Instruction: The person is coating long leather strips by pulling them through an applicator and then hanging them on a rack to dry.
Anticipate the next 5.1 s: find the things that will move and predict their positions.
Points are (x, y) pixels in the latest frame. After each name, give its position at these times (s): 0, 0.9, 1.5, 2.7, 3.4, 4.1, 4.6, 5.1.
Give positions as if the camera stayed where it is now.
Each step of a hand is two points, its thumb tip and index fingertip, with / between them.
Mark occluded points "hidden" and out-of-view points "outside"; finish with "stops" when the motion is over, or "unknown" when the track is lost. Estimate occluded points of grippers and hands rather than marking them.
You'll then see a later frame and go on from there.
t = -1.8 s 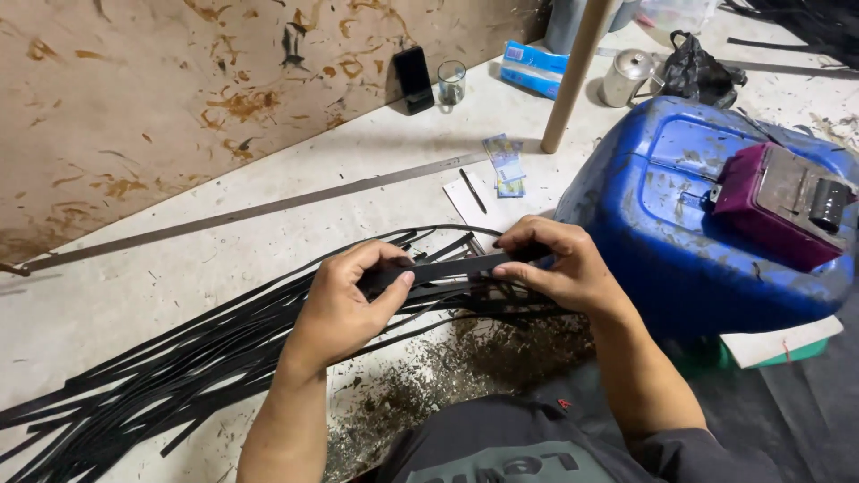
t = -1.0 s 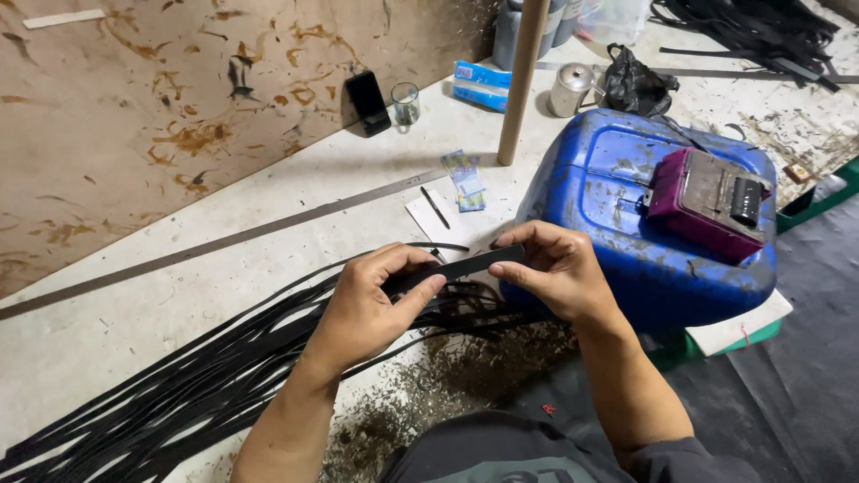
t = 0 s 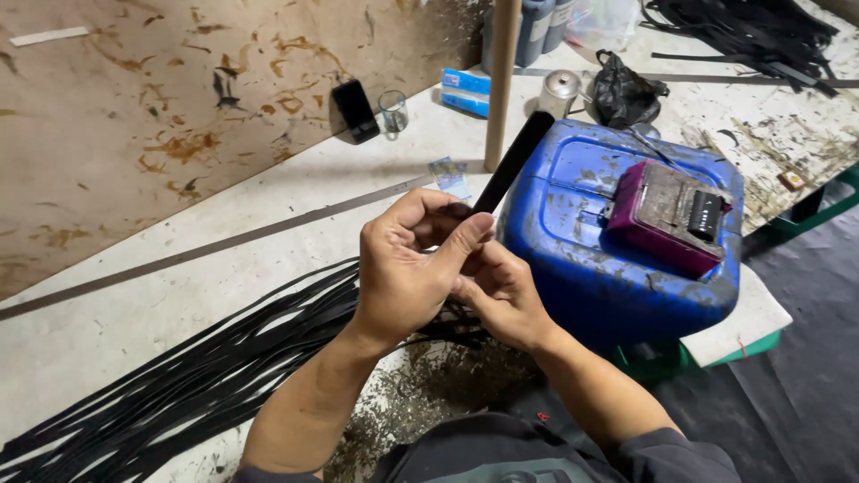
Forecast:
long black leather strip: (505, 174) (55, 299) (250, 337) (387, 317) (492, 165) (697, 165) (596, 122) (614, 124)
left hand: (485, 214)/(472, 214) (226, 315)/(235, 301) (266, 346)/(273, 330) (376, 312)/(378, 309) (447, 140)/(430, 183) (689, 153)/(659, 141) (706, 170)/(707, 181) (724, 176)/(724, 191)
right hand: (445, 280)/(443, 270) (350, 316)/(344, 323) (349, 332)/(348, 337) (467, 348)/(469, 348) (684, 254)/(677, 254) (706, 194)/(713, 188) (713, 200)/(715, 206) (724, 196)/(726, 207)

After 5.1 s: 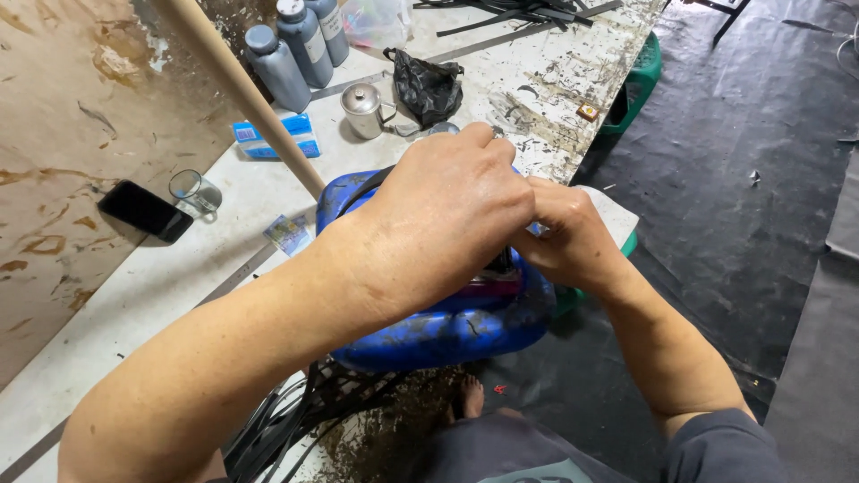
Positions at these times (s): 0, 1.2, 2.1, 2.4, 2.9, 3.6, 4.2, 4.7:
long black leather strip: (365, 188) (360, 204) (453, 233) (460, 234) (484, 231) (489, 231) stops
left hand: (487, 207)/(491, 223) (488, 213)/(491, 226) (430, 236)/(423, 230) (434, 235)/(432, 233) (458, 232)/(456, 229) (471, 237)/(470, 237) stops
right hand: (501, 216)/(508, 225) (508, 216)/(515, 228) (480, 231)/(482, 227) (487, 230)/(493, 235) (515, 233)/(521, 234) stops

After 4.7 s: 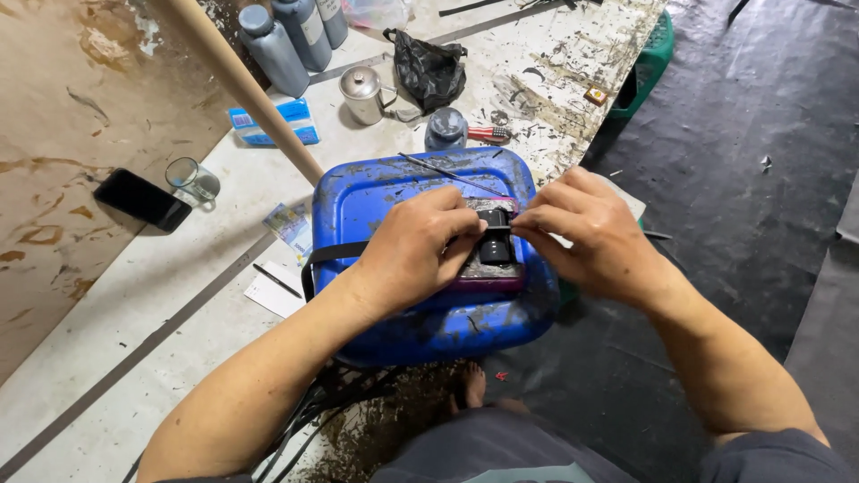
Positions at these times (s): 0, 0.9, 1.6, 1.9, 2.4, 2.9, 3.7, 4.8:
right hand: (517, 225)/(520, 229) (503, 224)/(506, 226) (538, 223)/(541, 228) (504, 224)/(507, 226) (509, 225)/(514, 227) (504, 225)/(509, 227) (543, 225)/(547, 230) (510, 230)/(517, 233)

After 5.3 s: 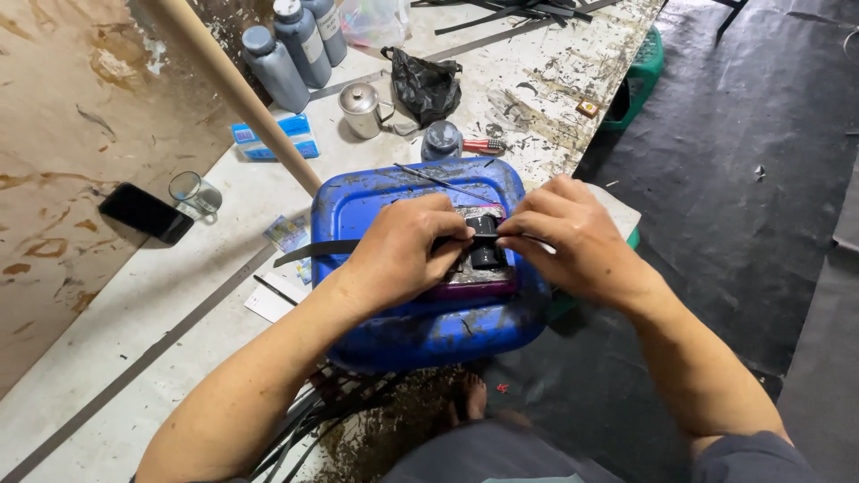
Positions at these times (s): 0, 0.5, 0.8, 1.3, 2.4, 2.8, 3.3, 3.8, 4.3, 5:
long black leather strip: (485, 237) (483, 238) (499, 237) (500, 237) (486, 239) (491, 237) (488, 235) (483, 233) (485, 231) (515, 235)
left hand: (459, 243)/(467, 243) (459, 242)/(466, 245) (458, 243)/(465, 244) (458, 243)/(466, 244) (462, 243)/(467, 243) (463, 242)/(468, 241) (464, 242)/(469, 240) (464, 240)/(469, 237) (465, 238)/(470, 236) (484, 224)/(480, 237)
right hand: (501, 234)/(509, 236) (496, 236)/(503, 237) (528, 235)/(536, 239) (528, 235)/(540, 239) (502, 235)/(513, 239) (508, 234)/(516, 236) (502, 234)/(512, 236) (494, 232)/(503, 234) (497, 233)/(504, 235) (536, 228)/(543, 232)

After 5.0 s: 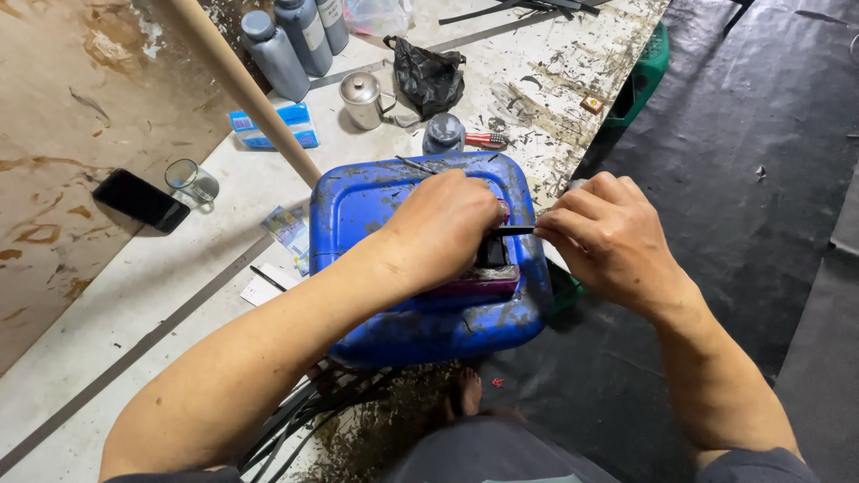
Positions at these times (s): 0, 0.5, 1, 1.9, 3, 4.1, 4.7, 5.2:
long black leather strip: (517, 231) (545, 230) (561, 228) (555, 218) (590, 294) outside outside outside
left hand: (486, 220)/(482, 232) (495, 218)/(503, 224) (498, 219)/(511, 226) (522, 226)/(527, 222) (598, 337)/(587, 329) outside outside outside
right hand: (539, 224)/(546, 229) (571, 222)/(577, 229) (589, 223)/(598, 228) (581, 207)/(615, 238) (631, 329)/(638, 327) outside outside outside

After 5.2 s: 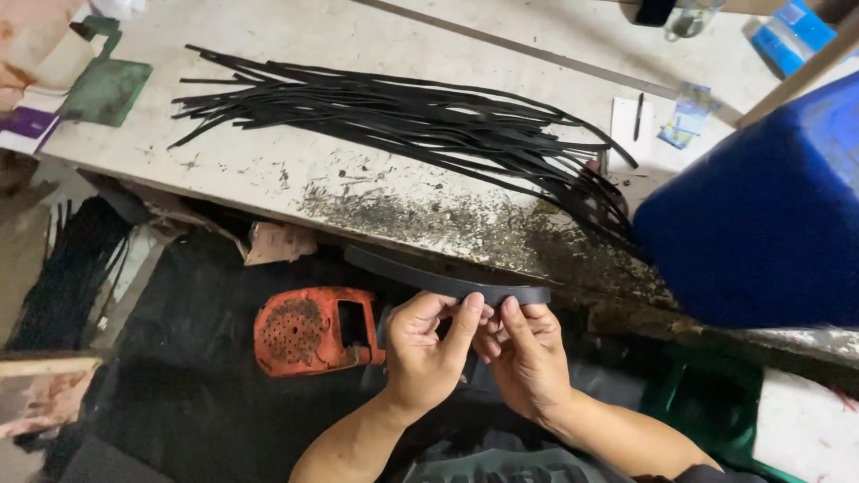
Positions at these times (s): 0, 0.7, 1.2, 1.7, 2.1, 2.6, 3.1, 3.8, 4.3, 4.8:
long black leather strip: (454, 287) (329, 351) (317, 365) (319, 365) (317, 363) (318, 361) (310, 369) (305, 381) (305, 379) (306, 388)
left hand: (478, 301)/(482, 314) (338, 364)/(348, 370) (330, 368)/(333, 366) (327, 366)/(338, 368) (328, 366)/(339, 366) (332, 363)/(336, 355) (311, 381)/(331, 381) (314, 388)/(336, 393) (300, 396)/(322, 405) (305, 401)/(329, 404)
right hand: (510, 302)/(499, 323) (405, 336)/(408, 354) (374, 340)/(375, 348) (376, 324)/(379, 337) (374, 321)/(377, 331) (353, 329)/(358, 339) (352, 334)/(364, 345) (341, 350)/(352, 365) (340, 345)/(350, 359) (335, 360)/(341, 369)

